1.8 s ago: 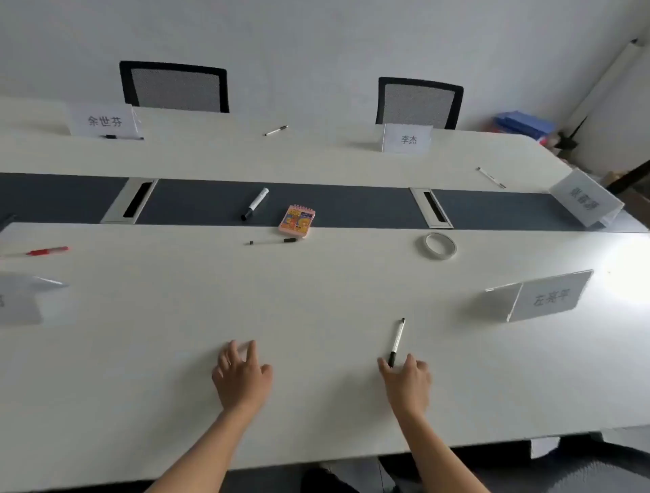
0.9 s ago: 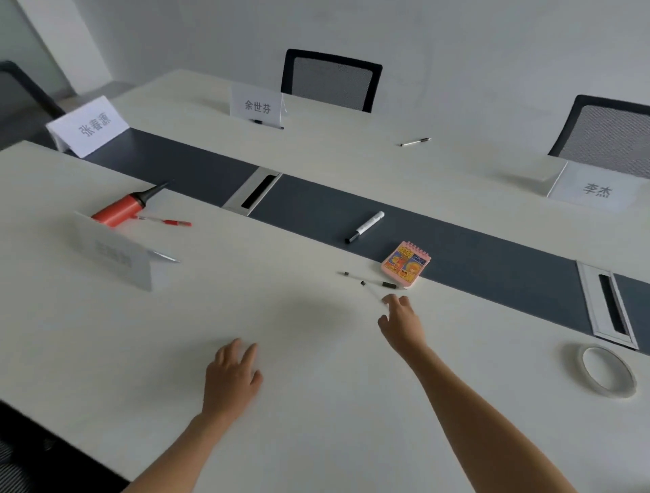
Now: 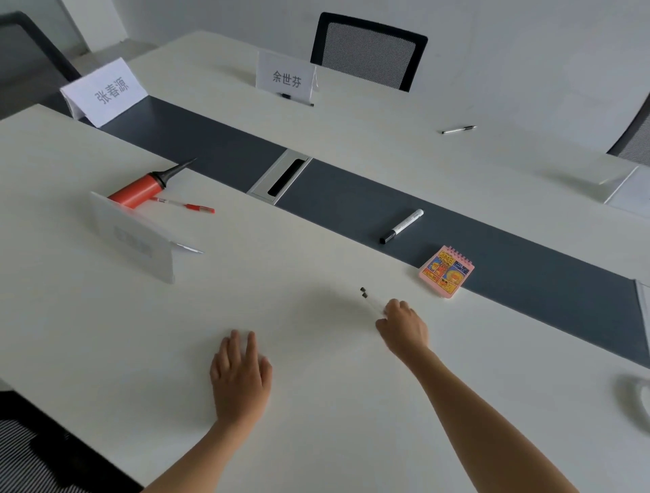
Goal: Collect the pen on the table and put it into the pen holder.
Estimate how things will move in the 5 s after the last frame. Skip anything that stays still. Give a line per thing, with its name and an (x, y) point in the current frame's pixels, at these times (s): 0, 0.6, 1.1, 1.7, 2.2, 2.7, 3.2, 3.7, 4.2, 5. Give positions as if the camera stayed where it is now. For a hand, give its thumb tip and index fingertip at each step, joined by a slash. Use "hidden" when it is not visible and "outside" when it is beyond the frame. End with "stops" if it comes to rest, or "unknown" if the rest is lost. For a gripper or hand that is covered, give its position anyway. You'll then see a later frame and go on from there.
clear pen with black grip: (382, 310) (364, 317) (371, 309) (389, 310) (512, 369) (509, 370) (500, 386) outside outside outside
clear pen with black grip: (384, 316) (372, 328) (378, 327) (392, 323) (510, 383) (504, 382) (498, 394) outside outside outside
red pen: (183, 204) (183, 204) (189, 208) (339, 204) (394, 214) (396, 240) (300, 351) (353, 422) outside outside
white marker with black cap: (401, 226) (401, 226) (401, 226) (401, 226) (401, 226) (399, 241) (317, 348) (369, 424) outside outside
left hand: (263, 370)/(254, 360) (206, 204)/(203, 203) (176, 205)/(181, 205) (336, 207)/(334, 205) (394, 228)/(385, 220) (387, 254)/(380, 247) (308, 379)/(305, 372) (357, 459)/(352, 449) outside outside
right hand: (388, 319)/(388, 314) (361, 313)/(361, 326) (369, 311)/(368, 324) (384, 312)/(380, 324) (501, 371)/(488, 375) (499, 369)/(489, 376) (492, 387)/(481, 388) outside outside outside

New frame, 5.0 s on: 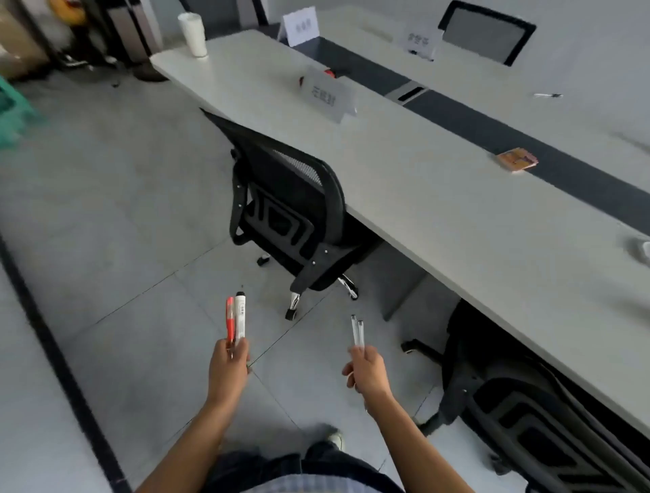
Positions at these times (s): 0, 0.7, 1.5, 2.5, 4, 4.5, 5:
clear pen with black grip: (356, 346) (144, 339) (83, 213) outside (34, 11) outside outside
clear pen with black grip: (363, 351) (151, 342) (90, 212) outside (37, 11) outside outside
red pen: (231, 332) outside outside outside outside outside outside
white marker with black cap: (241, 333) outside outside outside outside outside outside
left hand: (245, 337)/(245, 340) outside outside outside outside outside outside
right hand: (353, 351)/(348, 357) (143, 348)/(137, 359) (85, 219)/(82, 222) outside (34, 14)/(31, 15) outside outside

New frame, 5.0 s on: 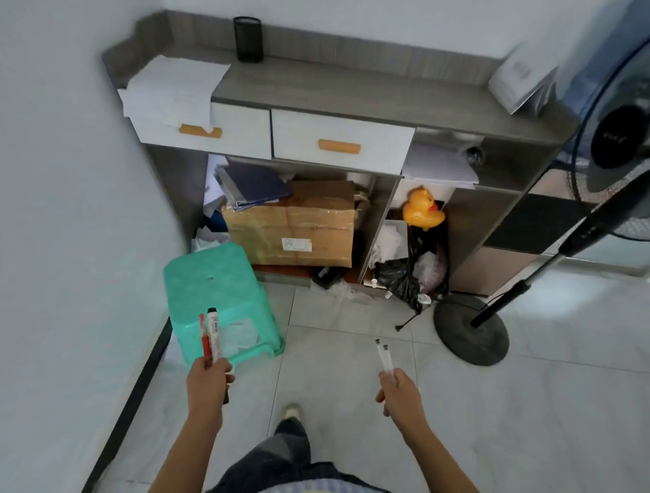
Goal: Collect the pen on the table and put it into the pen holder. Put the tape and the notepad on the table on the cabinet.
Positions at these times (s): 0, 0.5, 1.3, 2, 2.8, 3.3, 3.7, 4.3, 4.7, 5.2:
clear pen with black grip: (386, 367) (355, 274) (336, 76) (304, 40) (268, 20) hidden hidden hidden hidden hidden
clear pen with black grip: (392, 372) (361, 276) (335, 81) (303, 44) (269, 23) hidden hidden hidden hidden hidden
red pen: (206, 348) (222, 273) (225, 100) (235, 82) (228, 22) (248, 44) (245, 44) (245, 44) (245, 44) hidden
white marker with black cap: (217, 353) (232, 266) (243, 88) (241, 71) (239, 69) (239, 69) (239, 69) (239, 69) (239, 69) hidden
left hand: (225, 363)/(223, 356) (238, 276)/(235, 273) (246, 98)/(243, 91) (241, 70)/(233, 72) (217, 13)/(223, 14) (222, 34)/(227, 15) (228, 13)/(227, 16) (258, 36)/(256, 33) (366, 105)/(364, 116) (462, 262)/(459, 267)
right hand: (383, 373)/(382, 387) (353, 275)/(350, 283) (333, 78)/(333, 82) (302, 44)/(302, 45) (265, 17)/(269, 20) (258, 19)/(254, 19) (268, 32)/(261, 22) (314, 65)/(317, 58) (402, 125)/(411, 121) (480, 304)/(494, 318)

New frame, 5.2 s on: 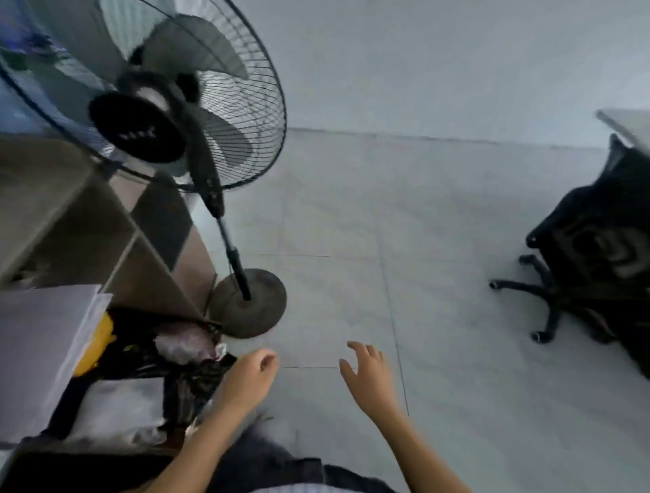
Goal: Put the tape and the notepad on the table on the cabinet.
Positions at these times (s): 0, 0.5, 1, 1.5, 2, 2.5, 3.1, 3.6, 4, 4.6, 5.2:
left hand: (274, 359)/(274, 359) (343, 268)/(346, 271) (378, 217)/(381, 219) (459, 158)/(465, 157) (464, 141)/(468, 140) (469, 119)/(472, 117) (496, 80)/(499, 79) (518, 64)/(521, 65) (543, 76)/(544, 73) (610, 84)/(613, 79) outside
right hand: (342, 355)/(349, 338) (404, 306)/(408, 306) (432, 258)/(437, 260) (509, 190)/(512, 193) (502, 162)/(504, 165) (499, 132)/(502, 136) (521, 92)/(522, 96) (539, 83)/(540, 87) (555, 88)/(557, 93) (625, 91)/(630, 95) outside

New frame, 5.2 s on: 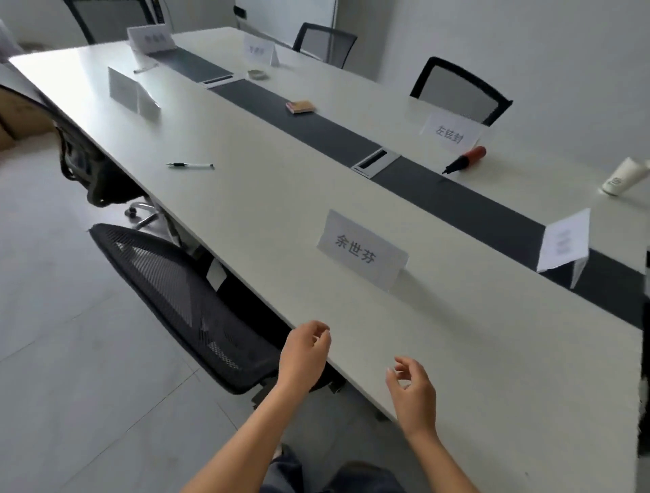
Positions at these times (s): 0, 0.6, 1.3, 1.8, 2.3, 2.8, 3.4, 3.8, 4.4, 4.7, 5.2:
clear pen with black grip: hidden hidden (352, 232) (384, 218) (216, 199) (137, 204) (157, 164) (195, 166) (182, 161) (196, 163) (196, 142)
clear pen with black grip: (190, 165) (190, 165) (190, 165) (190, 165) (190, 165) (190, 165) (190, 165) (190, 165) (190, 165) (194, 165) (196, 143)
left hand: (324, 328)/(330, 327) (330, 287)/(314, 264) (325, 299)/(309, 270) (314, 293)/(305, 280) (57, 248)/(70, 246) outside outside (55, 177)/(63, 180) (97, 136)/(105, 137) (120, 127)/(127, 129) (116, 102)/(122, 105)
right hand: (388, 371)/(392, 361) (420, 267)/(422, 266) (362, 233)/(362, 231) (395, 229)/(397, 229) (226, 212)/(229, 208) (146, 216)/(149, 213) (158, 178)/(161, 176) (183, 174)/(201, 173) (177, 171)/(172, 164) (191, 158)/(199, 167) (190, 140)/(198, 145)

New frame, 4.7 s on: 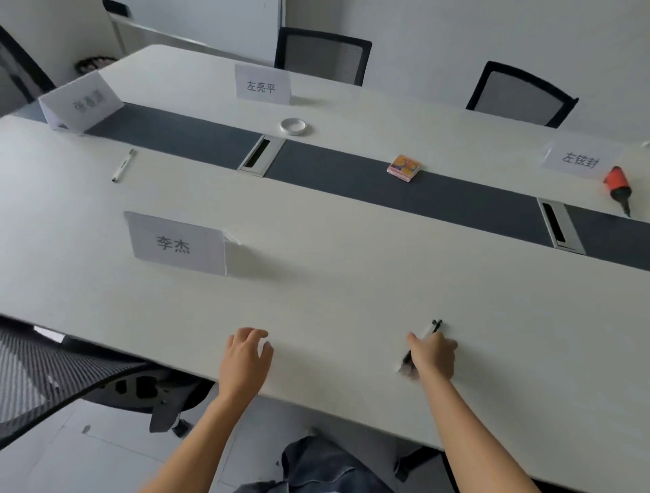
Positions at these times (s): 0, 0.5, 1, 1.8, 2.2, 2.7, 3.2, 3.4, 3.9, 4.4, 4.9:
clear pen with black grip: (424, 343) (373, 296) (305, 250) (302, 251) (302, 251) (308, 292) outside outside outside outside hidden
clear pen with black grip: (417, 345) (370, 296) (302, 250) (300, 251) (301, 252) (307, 292) outside outside outside outside hidden
slim white pen: (124, 165) (124, 165) (124, 165) (124, 164) (135, 172) (125, 158) (357, 400) outside outside outside outside
left hand: (264, 337)/(263, 328) (212, 288)/(215, 284) (95, 220)/(100, 220) (113, 170)/(106, 167) (111, 183)/(113, 183) (124, 177)/(122, 175) (337, 433)/(329, 429) outside outside outside outside
right hand: (413, 337)/(426, 345) (368, 298)/(368, 296) (289, 258)/(300, 248) (287, 260)/(298, 257) (286, 258)/(302, 256) (291, 297)/(303, 290) (409, 485)/outside outside outside outside unknown

